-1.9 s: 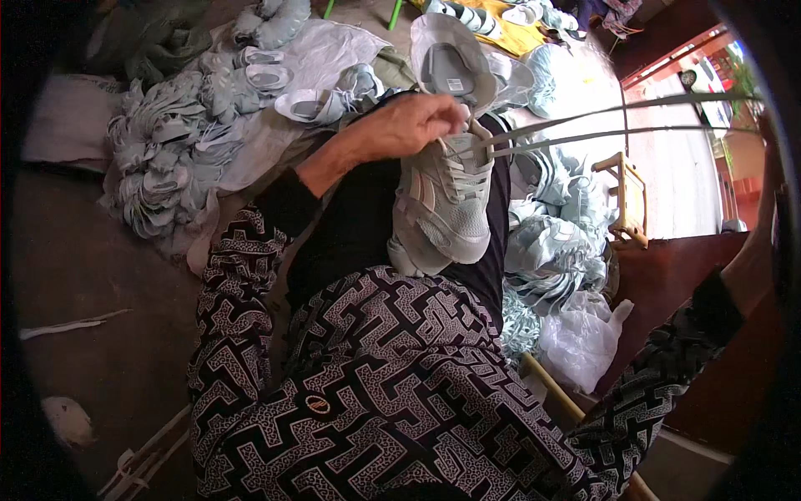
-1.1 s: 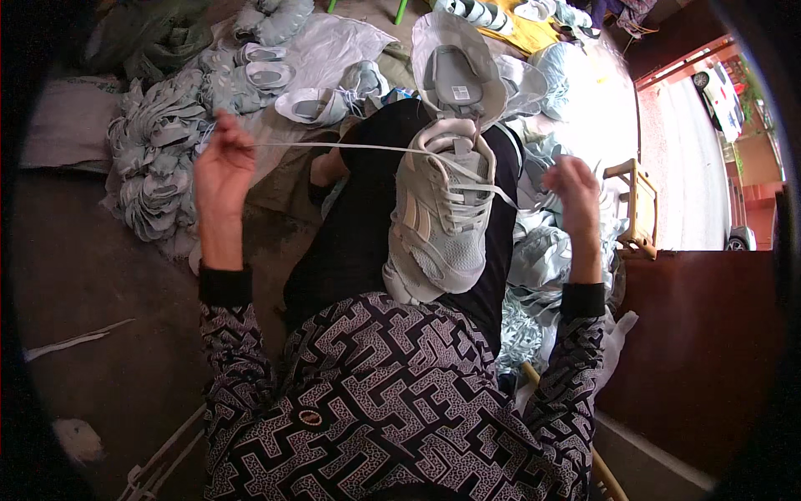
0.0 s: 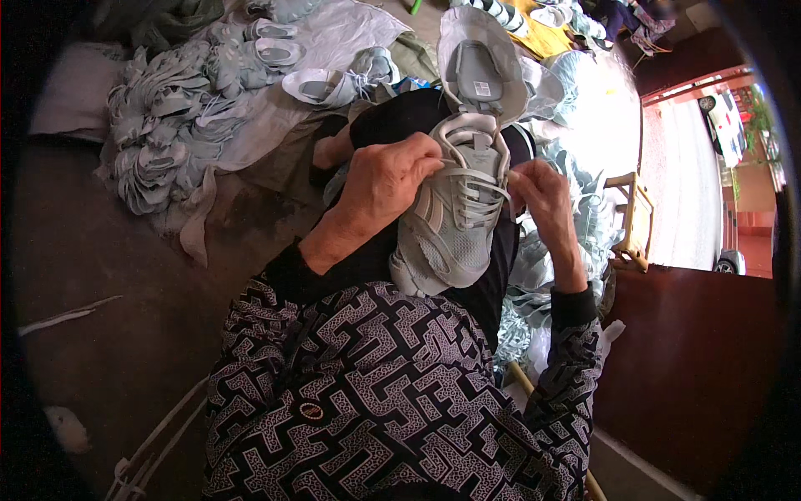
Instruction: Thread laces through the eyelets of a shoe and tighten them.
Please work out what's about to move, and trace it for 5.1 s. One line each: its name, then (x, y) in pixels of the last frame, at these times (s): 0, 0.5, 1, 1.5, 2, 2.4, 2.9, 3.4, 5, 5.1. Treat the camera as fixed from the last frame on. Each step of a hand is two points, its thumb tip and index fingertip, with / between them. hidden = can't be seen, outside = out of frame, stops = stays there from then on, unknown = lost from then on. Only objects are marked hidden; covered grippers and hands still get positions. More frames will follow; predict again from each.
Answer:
grey sneaker upper: (458, 203) (461, 204) (456, 204) (457, 207) (466, 208) (451, 206) (483, 184) (465, 61) (498, 76) (498, 76)
grey sneaker upper: hidden hidden hidden hidden hidden hidden (430, 248) (430, 248) (454, 210) (453, 208)
flat pale grey shoelace: (476, 180) (491, 186) (478, 184) (480, 187) (501, 179) (450, 176) (490, 165) hidden hidden hidden
flat pale grey shoelace: hidden hidden hidden hidden hidden hidden hidden (459, 218) (460, 203) (460, 200)
left hand: (438, 162)/(432, 155) (452, 179)/(455, 176) (456, 171)/(458, 162) (441, 180)/(448, 164) (443, 176)/(454, 165) (440, 179)/(444, 165) (473, 121)/(469, 116) (419, 50)/(425, 59) (439, 196)/(429, 172) (427, 198)/(417, 189)
right hand: (512, 174)/(512, 180) (512, 176)/(510, 182) (510, 180)/(506, 162) (512, 182)/(511, 169) (609, 153)/(605, 150) (464, 182)/(453, 168) (544, 190)/(547, 169) (481, 85)/(480, 57) (488, 230)/(501, 225) (493, 229)/(503, 229)

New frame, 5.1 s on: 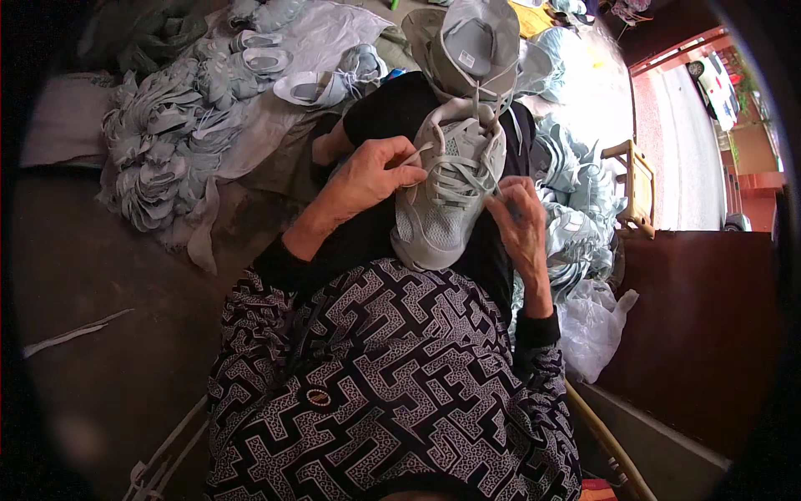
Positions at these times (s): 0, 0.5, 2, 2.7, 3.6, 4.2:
flat pale grey shoelace: (458, 179) (465, 189) (471, 189) (473, 179) (476, 190) (480, 192)
left hand: (424, 176)/(414, 168) (415, 212)/(421, 254) (455, 131)/(461, 113) (438, 175)/(444, 159) (450, 181)/(462, 169) (459, 177)/(464, 170)
right hand: (493, 201)/(502, 200) (538, 257)/(521, 266) (495, 206)/(500, 202) (576, 260)/(578, 244) (573, 134)/(569, 119) (494, 201)/(499, 189)

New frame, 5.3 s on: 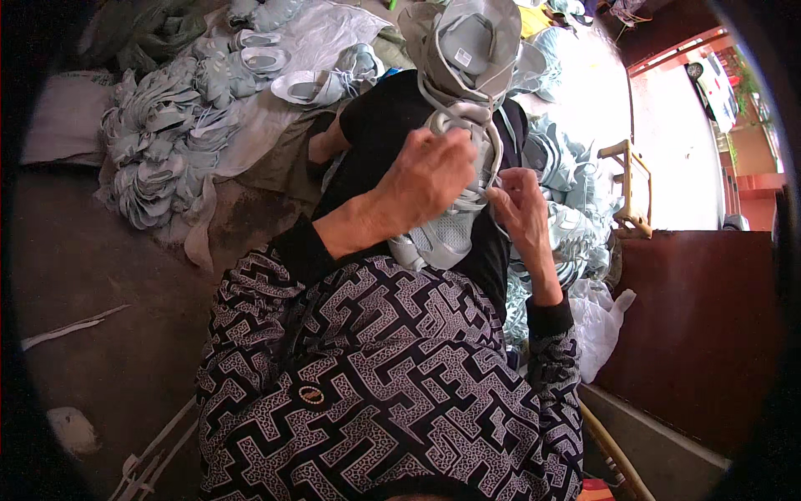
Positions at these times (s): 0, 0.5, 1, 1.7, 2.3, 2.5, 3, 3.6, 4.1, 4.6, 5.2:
grey sneaker upper: (456, 188) (451, 188) (448, 181) (440, 181) (441, 179) (446, 182) (448, 185) (452, 183) (454, 183) stops
flat pale grey shoelace: (481, 193) (483, 198) (464, 193) (371, 214) (394, 237) (381, 181) (498, 176) (473, 184) (469, 194) (515, 223) (482, 193)
left hand: (456, 182)/(461, 174) (448, 199)/(452, 190) (428, 187)/(439, 172) (294, 252)/(301, 250) (328, 297)/(331, 310) (294, 191)/(301, 197) (451, 176)/(456, 152) (443, 205)/(457, 168) (445, 211)/(458, 171) stops
right hand: (494, 192)/(506, 177) (512, 237)/(504, 218) (443, 243)/(429, 223) (437, 238)/(425, 220) (437, 235)/(427, 221) (459, 232)/(454, 215) (563, 163)/(553, 144) (480, 190)/(482, 180) (483, 213)/(493, 207) (548, 248)/(547, 235) (493, 230)/(498, 228)

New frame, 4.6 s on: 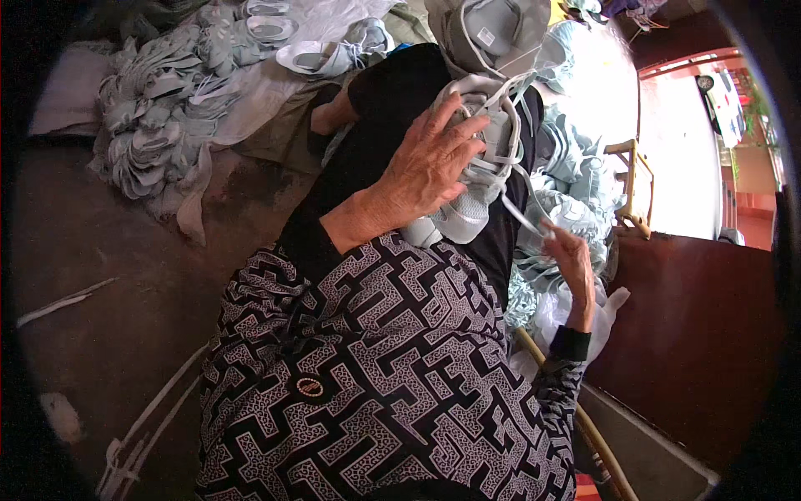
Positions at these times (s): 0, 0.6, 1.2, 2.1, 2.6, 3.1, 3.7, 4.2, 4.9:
grey sneaker upper: (473, 160) (471, 159) (472, 162) (469, 158) (465, 161) (463, 157) (453, 160) (457, 159) (465, 160)
flat pale grey shoelace: (521, 210) (493, 176) (526, 174) (496, 172) (494, 178) (497, 188) (349, 170) (358, 177) (566, 198)
left hand: (459, 186)/(482, 149) (457, 185)/(478, 149) (461, 173)/(469, 165) (463, 159)/(473, 144) (450, 190)/(453, 183) (461, 202)/(469, 189) (223, 159)/(226, 162) (249, 156)/(252, 141) (479, 187)/(481, 176)
right hand: (552, 239)/(552, 226) (502, 215)/(506, 213) (647, 218)/(647, 208) (466, 217)/(465, 205) (471, 212)/(471, 203) (464, 210)/(467, 199) (459, 211)/(463, 209) (472, 208)/(477, 205) (698, 233)/(699, 229)

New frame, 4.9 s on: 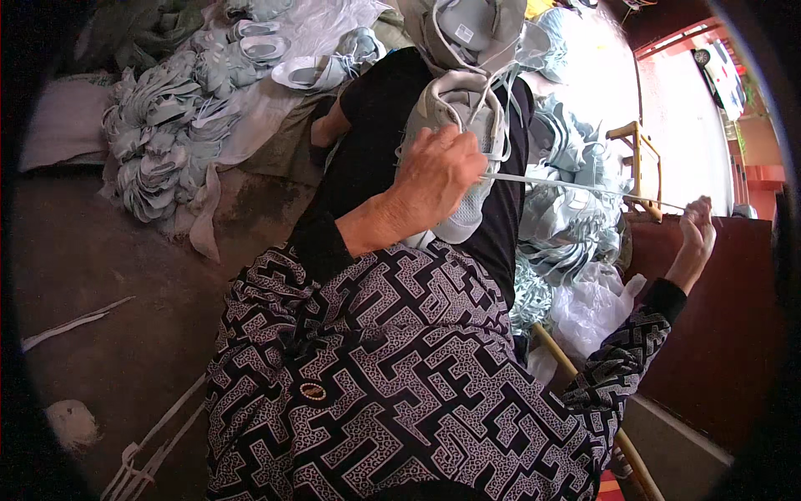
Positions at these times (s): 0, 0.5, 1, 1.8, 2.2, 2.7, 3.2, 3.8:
flat pale grey shoelace: (569, 187) (547, 195) (479, 163) (482, 166) (422, 175) (309, 145) (423, 170) (444, 176)
left hand: (473, 182)/(472, 171) (467, 171)/(462, 163) (466, 177)/(465, 166) (472, 193)/(469, 181) (313, 173)/(316, 184) (58, 157)/(62, 150) (412, 141)/(416, 142) (432, 168)/(420, 166)
right hand: (707, 207)/(707, 203) (670, 207)/(669, 194) (495, 167)/(488, 158) (488, 174)/(487, 176) (530, 196)/(527, 181) (459, 230)/(449, 218) (511, 189)/(507, 179) (470, 180)/(458, 172)

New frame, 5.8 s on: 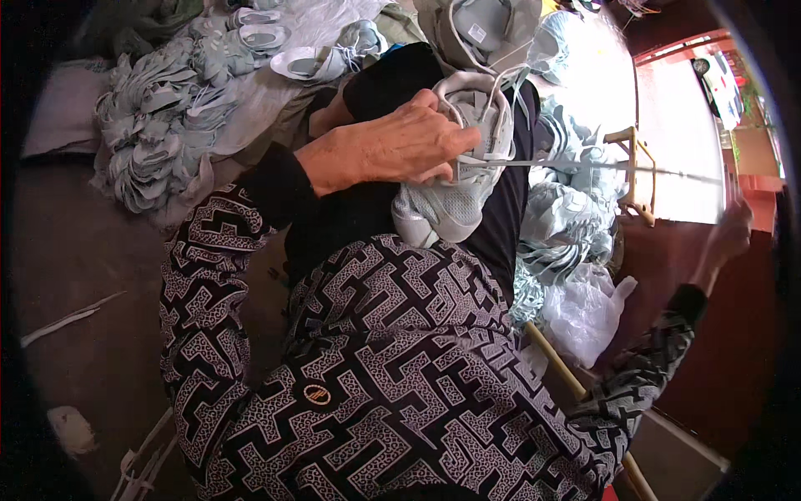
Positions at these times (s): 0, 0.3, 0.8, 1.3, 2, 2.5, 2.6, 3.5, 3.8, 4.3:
flat pale grey shoelace: (582, 165) (586, 176) (571, 193) (515, 170) (523, 165) (510, 176) (511, 190) (516, 187) (547, 181) (582, 225)
left hand: (445, 174)/(458, 147) (458, 169)/(474, 150) (473, 162)/(482, 146) (475, 151)/(476, 141) (480, 142)/(479, 137) (475, 138)/(476, 131) (475, 132)/(476, 126) (424, 135)/(427, 129) (463, 141)/(471, 132) (468, 154)/(482, 140)
right hand: (692, 180)/(719, 190) (726, 215)/(721, 205) (700, 218)/(700, 215) (541, 180)/(546, 167) (567, 170)/(543, 176) (554, 195)/(531, 198) (541, 221)/(522, 223) (567, 227)/(543, 227) (626, 219)/(611, 209) (704, 347)/(713, 323)

